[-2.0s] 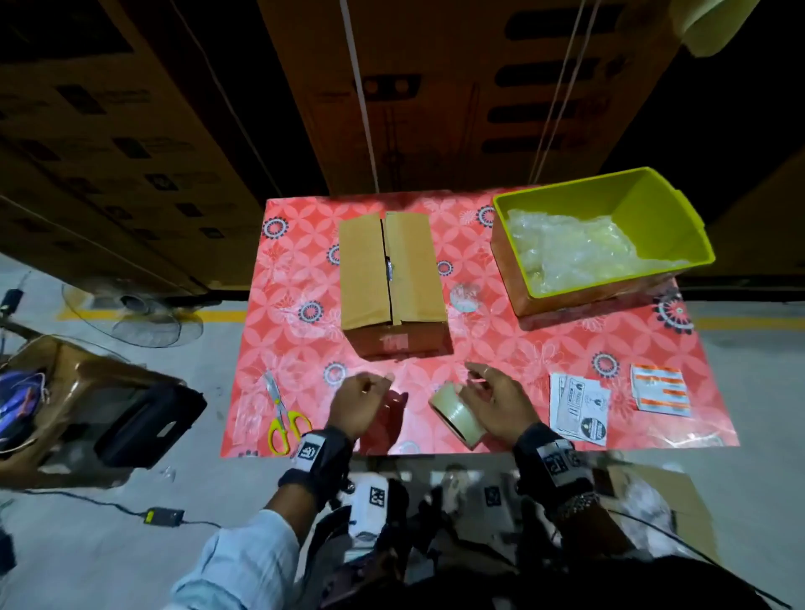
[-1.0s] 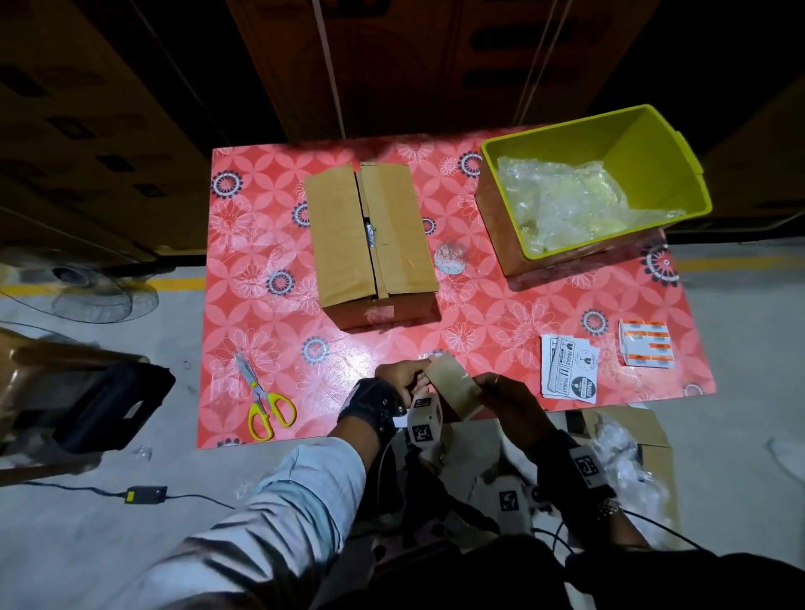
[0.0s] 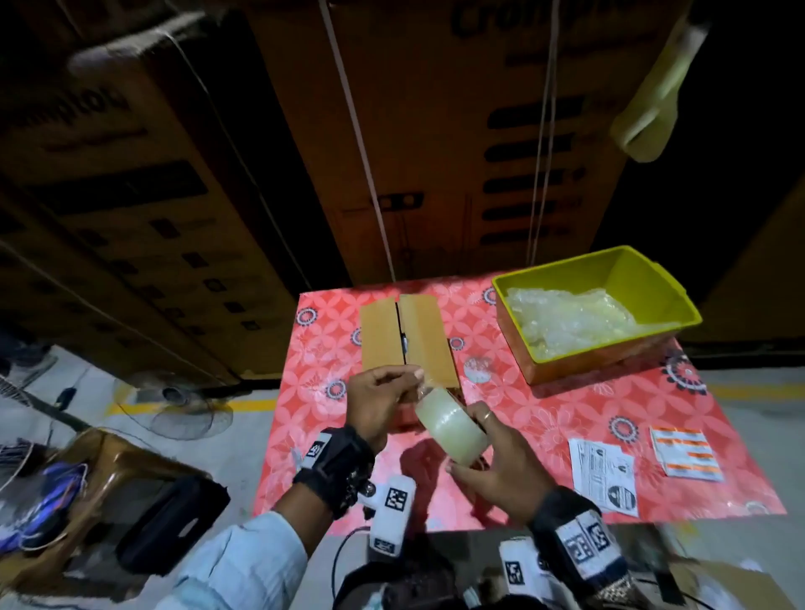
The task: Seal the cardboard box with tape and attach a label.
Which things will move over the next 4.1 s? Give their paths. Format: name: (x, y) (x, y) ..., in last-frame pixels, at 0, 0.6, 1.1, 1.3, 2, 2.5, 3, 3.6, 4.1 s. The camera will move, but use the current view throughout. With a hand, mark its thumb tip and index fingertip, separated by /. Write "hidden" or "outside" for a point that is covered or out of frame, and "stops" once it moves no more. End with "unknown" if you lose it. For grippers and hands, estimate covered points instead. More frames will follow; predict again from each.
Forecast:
small brown cardboard box: (406, 350) (406, 350) (406, 350) (406, 350) (405, 363) (406, 358) (407, 355) (419, 364) (413, 360)
roll of clear packing tape: (452, 426) (402, 341) (401, 335) (399, 334) (396, 327) (394, 327) (400, 354) (412, 414) (422, 402)
left hand: (417, 377)/(417, 373) (390, 283)/(389, 283) (394, 283)/(394, 283) (396, 290)/(395, 292) (398, 307)/(395, 310) (411, 301)/(416, 308) (412, 299)/(398, 314) (413, 302)/(401, 315) (406, 299)/(395, 318)
right hand: (444, 469)/(456, 422) (381, 346)/(411, 328) (380, 330)/(415, 312) (377, 328)/(413, 311) (377, 326)/(415, 315) (380, 344)/(406, 321) (381, 360)/(408, 355) (393, 414)/(426, 412) (400, 406)/(430, 405)

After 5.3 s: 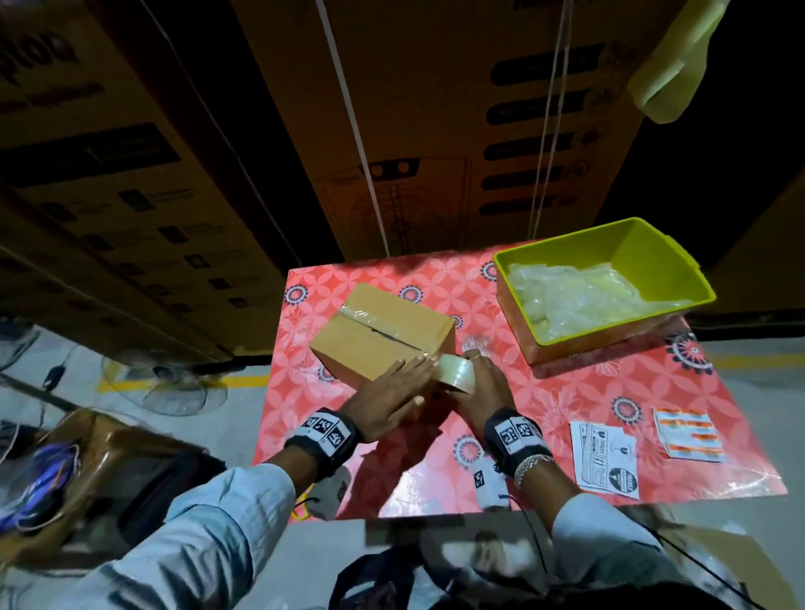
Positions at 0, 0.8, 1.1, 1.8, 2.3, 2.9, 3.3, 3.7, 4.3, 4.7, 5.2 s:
small brown cardboard box: (381, 337) (380, 348) (380, 348) (380, 348) (380, 348) (380, 348) (386, 344) (388, 340) (404, 338) stops
roll of clear packing tape: (454, 374) (457, 380) (457, 380) (457, 380) (457, 380) (460, 378) (455, 394) (437, 405) (359, 405) (349, 416) (345, 434)
yellow-handled scissors: (302, 506) (302, 506) (310, 480) (312, 431) (463, 406) (534, 372) (520, 373) (468, 312) (437, 359) stops
left hand: (422, 397)/(437, 365) (285, 504)/(283, 501) (282, 514)/(294, 501) (282, 455)/(284, 435) (387, 440)/(393, 431) (471, 379)/(454, 389) (469, 380)/(447, 391) (445, 402)/(420, 399) (366, 397)/(358, 380) (361, 398)/(359, 385) (357, 408)/(357, 407)
right hand: (445, 396)/(461, 360) (325, 487)/(323, 489) (311, 505)/(320, 498) (301, 448)/(314, 437) (444, 421)/(437, 422) (520, 375)/(507, 392) (506, 381)/(496, 391) (455, 333)/(467, 328) (413, 387)/(430, 379) (412, 386)/(432, 380) (410, 379)/(431, 379)

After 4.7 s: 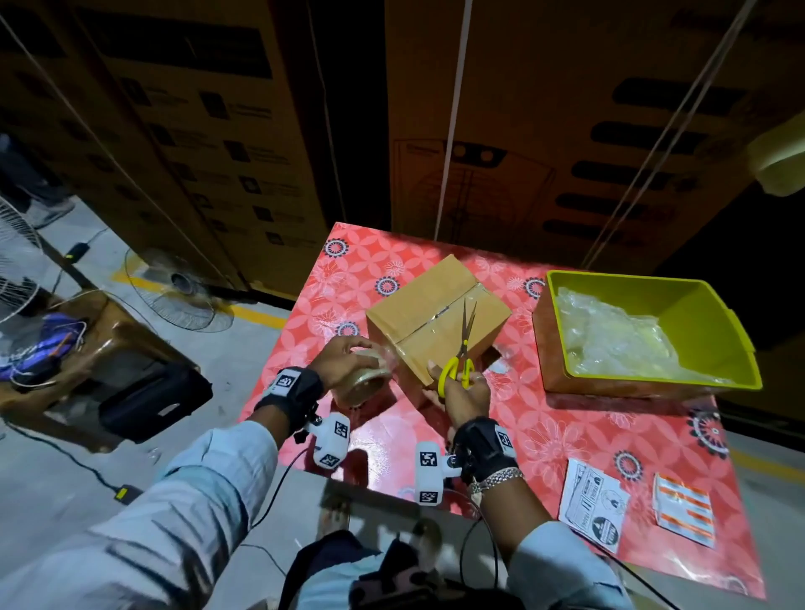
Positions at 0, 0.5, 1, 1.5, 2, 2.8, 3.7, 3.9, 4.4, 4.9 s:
roll of clear packing tape: (362, 380) (354, 395) (351, 396) (345, 393) (343, 394) (299, 423) (260, 412) (261, 405) (270, 417) (246, 427)
yellow-handled scissors: (462, 355) (459, 354) (429, 421) (412, 396) (397, 381) (374, 419) (385, 314) (385, 319) (388, 336) (326, 395)
left hand: (379, 367)/(380, 353) (373, 375)/(372, 373) (372, 372)/(371, 374) (369, 371)/(367, 375) (365, 370)/(365, 376) (323, 397)/(321, 400) (278, 400)/(272, 396) (279, 395)/(272, 392) (287, 396)/(286, 389) (259, 396)/(257, 394)
right hand: (432, 372)/(453, 373) (432, 364)/(452, 371) (421, 423)/(437, 457) (390, 406)/(414, 432) (378, 386)/(404, 416) (360, 429)/(408, 439) (376, 338)/(421, 322) (377, 343)/(414, 327) (387, 364)/(410, 351) (318, 404)/(342, 423)

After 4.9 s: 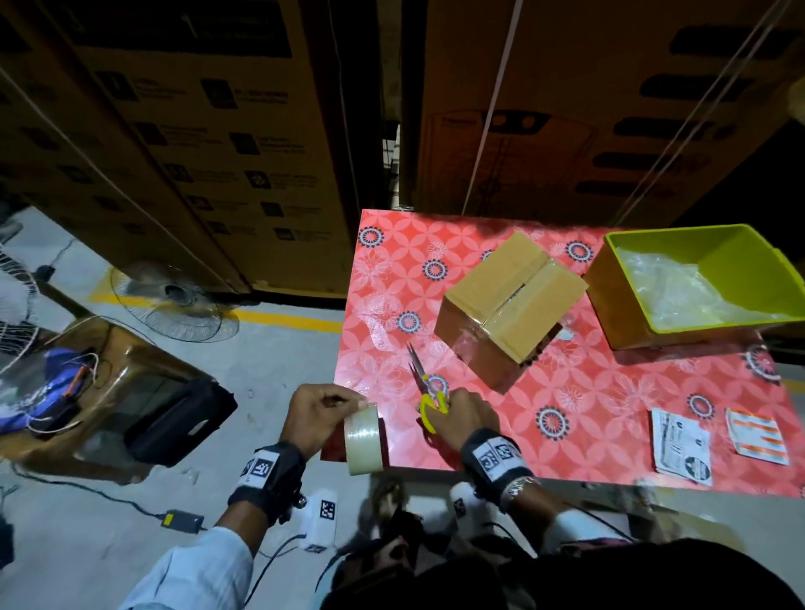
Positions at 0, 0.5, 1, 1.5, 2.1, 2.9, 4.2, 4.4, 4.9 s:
small brown cardboard box: (511, 308) (511, 308) (511, 308) (511, 308) (511, 308) (514, 303) (504, 286) stops
yellow-handled scissors: (426, 391) (410, 395) stops
left hand: (363, 404)/(360, 402) (363, 404)/(358, 405) (375, 394)/(371, 395) (372, 398)/(352, 372) (375, 377)/(324, 360) (480, 338)/(484, 281) (498, 294)/(472, 255) (497, 302)/(468, 258) (490, 299)/(466, 251)
right hand: (423, 401)/(446, 416) (412, 409)/(429, 416) (368, 420)/(386, 449) (363, 413)/(379, 441) (377, 416)/(385, 434) (519, 343)/(528, 328) (557, 295)/(564, 261) (559, 297)/(578, 267) (570, 322)/(571, 301)

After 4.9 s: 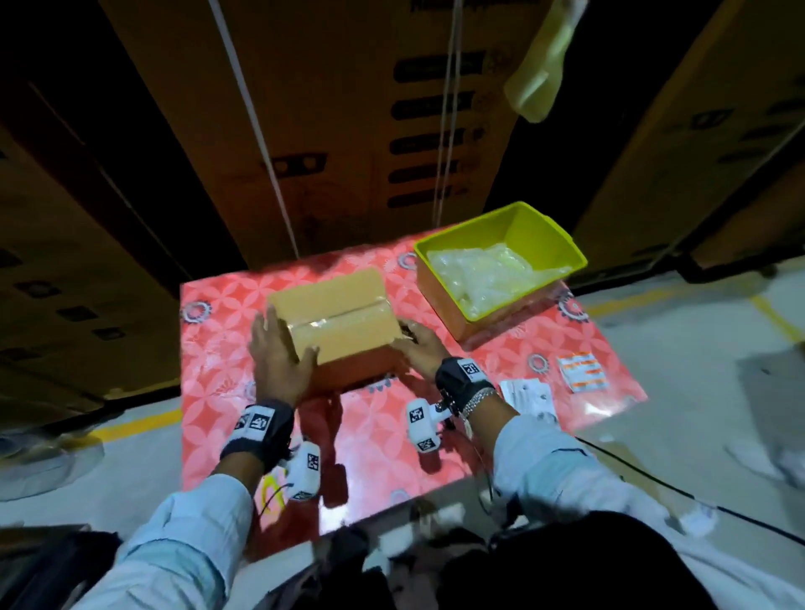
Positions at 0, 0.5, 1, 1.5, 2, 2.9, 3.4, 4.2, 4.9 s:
white printed fragile label: (529, 410) (529, 410) (534, 407) (554, 396) (551, 376) (534, 375) (549, 371) (556, 370) (571, 393)
left hand: (313, 348)/(272, 309) (462, 417)/(462, 395) (520, 425)/(517, 416) (535, 407)/(525, 402) (544, 407)/(542, 403) (528, 405)/(530, 405) (539, 393)/(536, 393) (557, 396)/(553, 396) (506, 412)/(513, 412)
right hand: (393, 342)/(393, 321) (534, 431)/(536, 423) (550, 423)/(566, 430) (584, 415)/(584, 416) (582, 394)/(580, 397) (565, 396)/(567, 396) (562, 394)/(561, 392) (566, 398)/(568, 396) (601, 395)/(603, 395)

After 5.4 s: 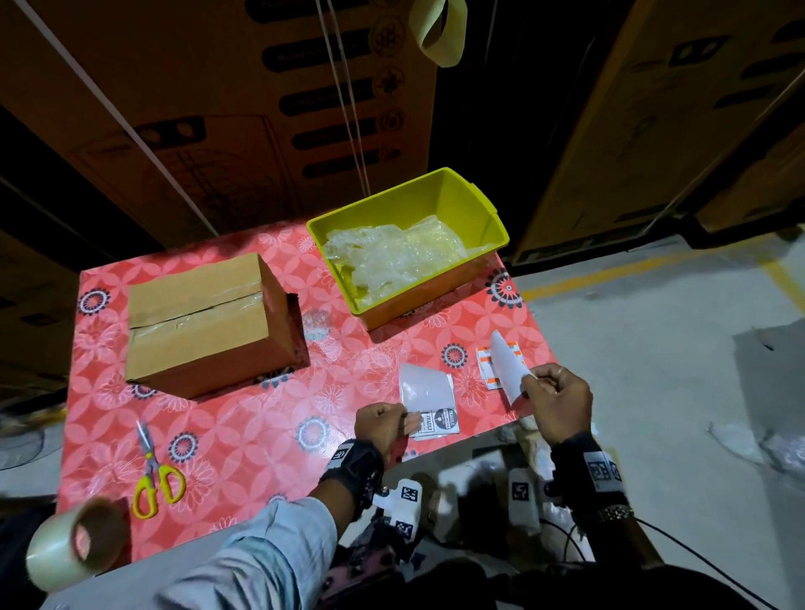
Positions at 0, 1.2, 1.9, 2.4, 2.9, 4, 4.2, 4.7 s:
small brown cardboard box: (208, 325) (208, 325) (208, 325) (208, 325) (208, 312) (196, 290) (195, 288) (199, 283)
white printed fragile label: (508, 366) (327, 427) (230, 403) (235, 382) (237, 367) (219, 299) (216, 295) (213, 290)
left hand: (406, 418)/(405, 421) (306, 417)/(299, 407) (213, 398)/(191, 393) (210, 381)/(200, 383) (211, 361)/(198, 367) (184, 292)/(163, 312) (181, 288)/(155, 311) (191, 274)/(127, 269)
right hand: (529, 382)/(526, 384) (379, 431)/(363, 405) (251, 390)/(251, 385) (255, 373)/(244, 365) (250, 354)/(255, 355) (229, 282)/(246, 288) (226, 278)/(246, 284) (221, 270)/(250, 269)

